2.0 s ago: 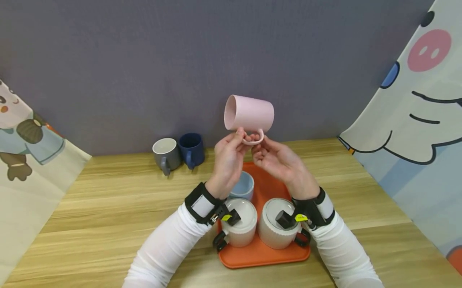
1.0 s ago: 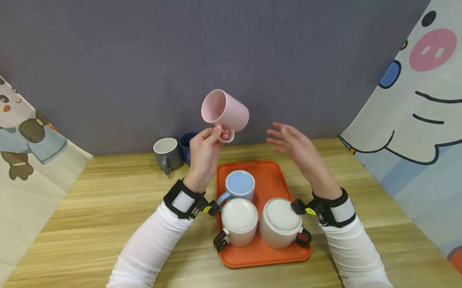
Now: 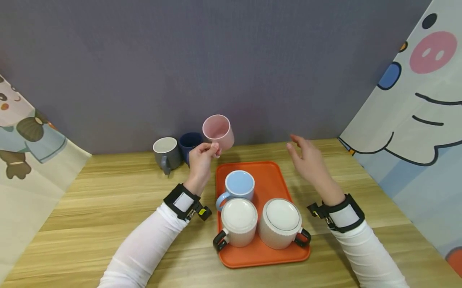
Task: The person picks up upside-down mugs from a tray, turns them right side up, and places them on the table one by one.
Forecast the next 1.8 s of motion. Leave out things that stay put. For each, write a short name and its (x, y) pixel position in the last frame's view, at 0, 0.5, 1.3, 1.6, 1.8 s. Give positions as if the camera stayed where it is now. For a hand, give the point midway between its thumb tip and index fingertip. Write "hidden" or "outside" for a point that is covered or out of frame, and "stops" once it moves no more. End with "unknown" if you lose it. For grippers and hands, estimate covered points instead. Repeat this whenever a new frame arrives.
pink mug: (218, 133) (219, 140) (216, 144) stops
right hand: (292, 141) (295, 150) (304, 159) (307, 160) (308, 160)

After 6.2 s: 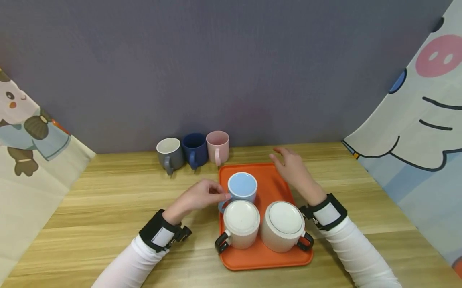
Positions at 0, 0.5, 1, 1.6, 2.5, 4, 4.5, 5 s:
light blue mug: (242, 189) (242, 189) (242, 189) (241, 185) (239, 158) (243, 115) (245, 109) (252, 104)
left hand: (229, 200) (232, 203) (230, 203) (231, 196) (229, 166) (233, 131) (235, 125) (243, 122)
right hand: (274, 153) (268, 152) (268, 152) (270, 151) (270, 144) (264, 138) (259, 136) (256, 134)

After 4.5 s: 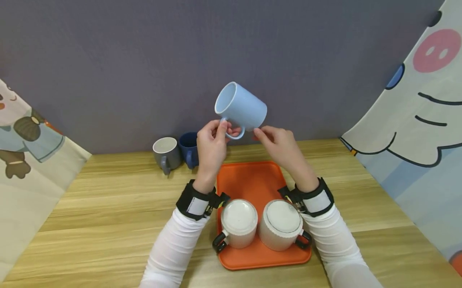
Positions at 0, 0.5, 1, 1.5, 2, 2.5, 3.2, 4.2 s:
light blue mug: (241, 106) (249, 101) (254, 102) (254, 101) (254, 103) (252, 103) (252, 104) (264, 99)
left hand: (232, 123) (240, 120) (244, 121) (244, 122) (244, 124) (246, 126) (250, 128) (227, 130)
right hand: (256, 134) (254, 132) (254, 128) (256, 126) (257, 125) (259, 124) (267, 121) (277, 116)

